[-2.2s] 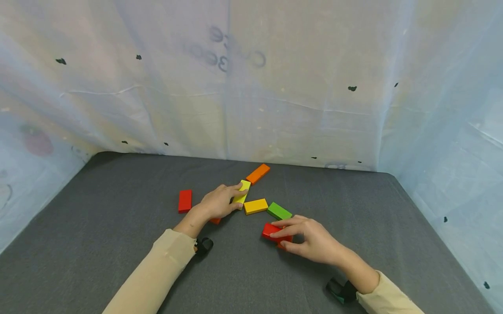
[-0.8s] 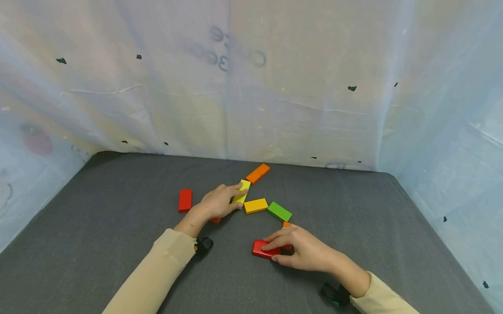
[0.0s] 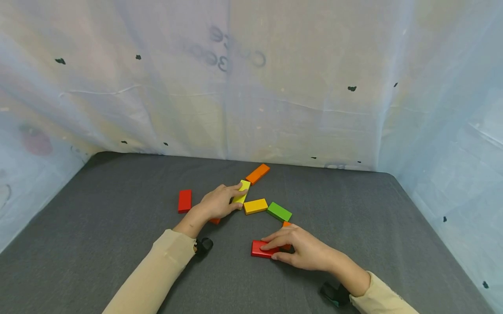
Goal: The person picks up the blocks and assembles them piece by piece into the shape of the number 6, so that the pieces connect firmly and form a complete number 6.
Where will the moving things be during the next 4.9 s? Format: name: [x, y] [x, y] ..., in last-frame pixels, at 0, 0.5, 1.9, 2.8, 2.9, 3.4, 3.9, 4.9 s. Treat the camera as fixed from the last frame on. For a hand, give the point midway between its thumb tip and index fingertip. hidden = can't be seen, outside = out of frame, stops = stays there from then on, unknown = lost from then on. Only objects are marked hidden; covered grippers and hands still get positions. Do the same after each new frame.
orange rectangular block: [219, 215] [219, 215] [219, 215] [220, 210] [220, 210] [217, 212] [216, 217] [228, 221]
left hand: [242, 199] [242, 199] [242, 198] [228, 210] [225, 212] [218, 215] [211, 218] [223, 224]
right hand: [264, 255] [271, 240] [281, 232] stops

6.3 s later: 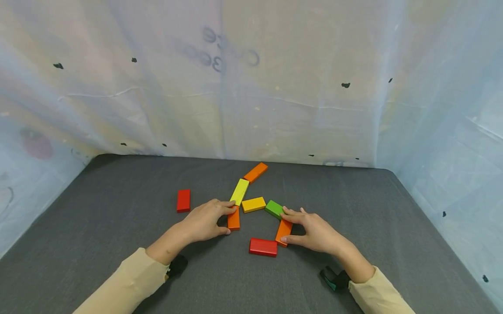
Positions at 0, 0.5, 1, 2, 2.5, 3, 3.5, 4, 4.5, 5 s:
red rectangular block: [183, 201] [183, 201] [183, 201] [184, 201] [184, 201] [185, 201] [186, 202] [189, 203] [195, 207] [199, 209]
left hand: [230, 221] [221, 215] [202, 210] [185, 206] [184, 204] [185, 206] [183, 206] [188, 207] [192, 212] [196, 215]

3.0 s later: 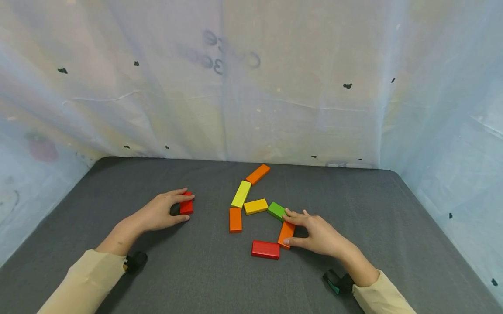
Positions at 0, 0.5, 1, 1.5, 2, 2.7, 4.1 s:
red rectangular block: [186, 203] [188, 204] [191, 205] [196, 209] [200, 211] [210, 216] [232, 227]
left hand: [187, 208] [185, 208] [190, 209] [194, 214] [198, 216] [209, 221] [232, 234]

